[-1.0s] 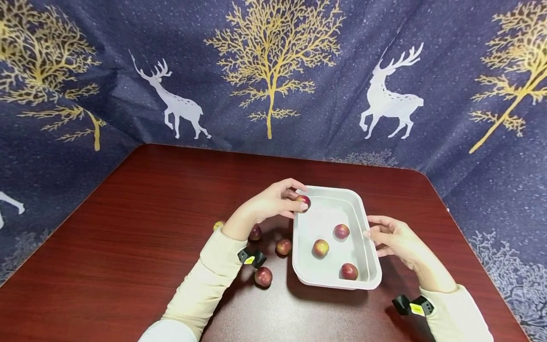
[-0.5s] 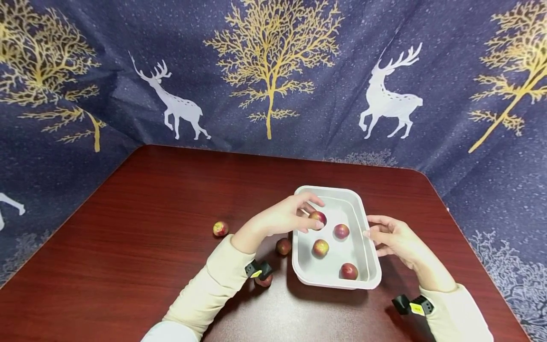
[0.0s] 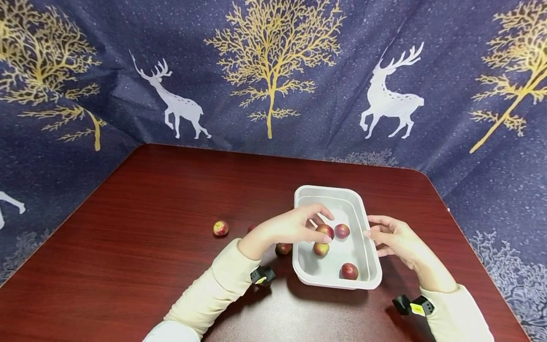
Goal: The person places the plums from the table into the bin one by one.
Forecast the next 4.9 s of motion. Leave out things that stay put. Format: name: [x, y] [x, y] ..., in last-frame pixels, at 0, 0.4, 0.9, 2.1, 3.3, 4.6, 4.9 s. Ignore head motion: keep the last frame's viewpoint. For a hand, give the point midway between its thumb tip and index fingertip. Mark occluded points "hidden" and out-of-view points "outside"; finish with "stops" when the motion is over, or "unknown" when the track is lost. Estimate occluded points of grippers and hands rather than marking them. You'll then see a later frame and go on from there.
dark purple plum: [325, 233] [324, 272] stops
red and yellow plum: [283, 248] [283, 248] [283, 248] [283, 248] [282, 245] [282, 223] [286, 219]
left hand: [330, 232] [329, 232] [324, 226] [281, 239] [283, 248] [282, 220] [285, 216]

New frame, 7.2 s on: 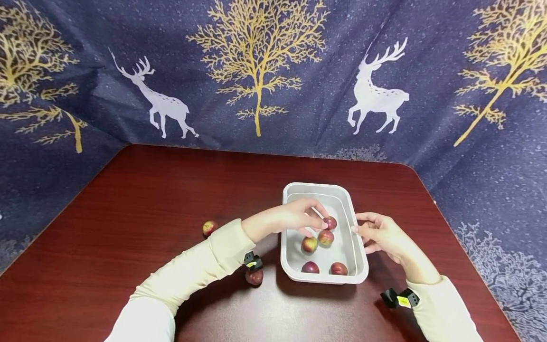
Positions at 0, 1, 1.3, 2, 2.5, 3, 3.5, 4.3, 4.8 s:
red and yellow plum: [254, 276] [254, 276] [254, 276] [254, 276] [252, 275] [252, 280] [255, 280] [261, 262] [269, 243]
left hand: [325, 223] [286, 220] [273, 229] [257, 261] [255, 273] [253, 284] [256, 283] [262, 262] [269, 241]

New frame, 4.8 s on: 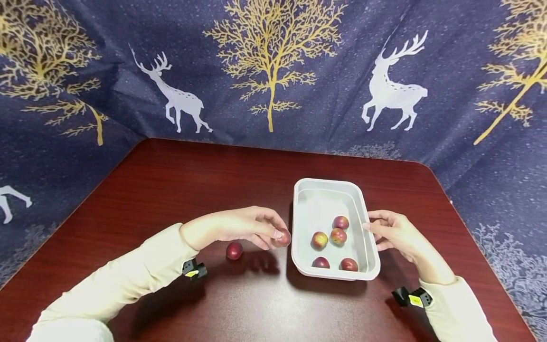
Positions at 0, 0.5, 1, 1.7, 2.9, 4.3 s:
red and yellow plum: [281, 237] [300, 222] [315, 216] [331, 212] [320, 221] [320, 221]
left hand: [281, 235] [300, 220] [315, 213] [329, 209] [294, 202] [259, 220]

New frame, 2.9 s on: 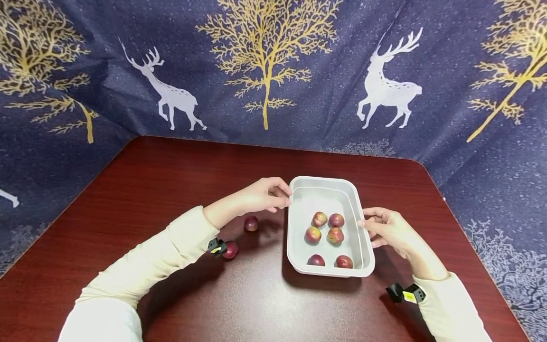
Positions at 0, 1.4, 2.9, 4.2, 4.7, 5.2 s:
purple-red plum: [250, 224] [253, 224] [260, 224] [282, 206] [298, 208] [313, 221]
left hand: [290, 200] [254, 219] [264, 222] [285, 203] [302, 205] [318, 218]

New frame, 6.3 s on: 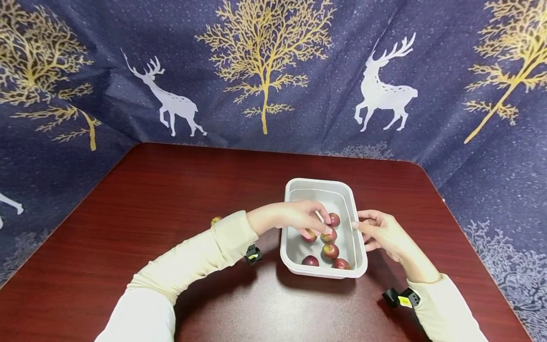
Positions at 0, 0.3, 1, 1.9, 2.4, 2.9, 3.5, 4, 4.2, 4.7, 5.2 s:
red plum: [229, 254] [229, 254] [229, 254] [229, 254] [229, 254] [229, 255] [228, 261] [231, 258] [234, 255] [244, 245] [250, 229]
left hand: [328, 230] [327, 226] [306, 209] [250, 220] [231, 237] [230, 247] [233, 256] [236, 253] [238, 248] [246, 239] [252, 223]
right hand: [353, 221] [353, 221] [352, 222] [352, 221] [352, 220] [348, 218] [346, 218] [346, 218] [346, 218] [342, 217] [341, 216]

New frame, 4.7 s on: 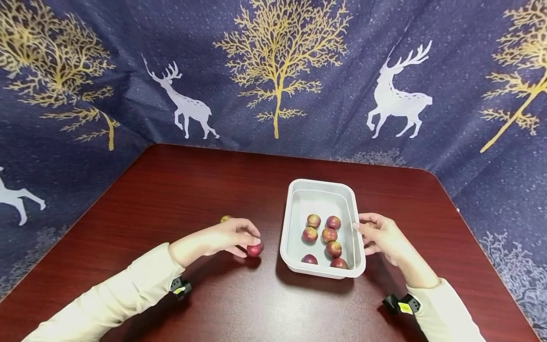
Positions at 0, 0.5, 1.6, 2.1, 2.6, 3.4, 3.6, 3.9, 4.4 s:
red plum: [255, 248] [261, 232] [302, 218] [317, 242] stops
left hand: [257, 242] [263, 226] [305, 212] [307, 214] [288, 204] [248, 202] [238, 202] [231, 209] [226, 217]

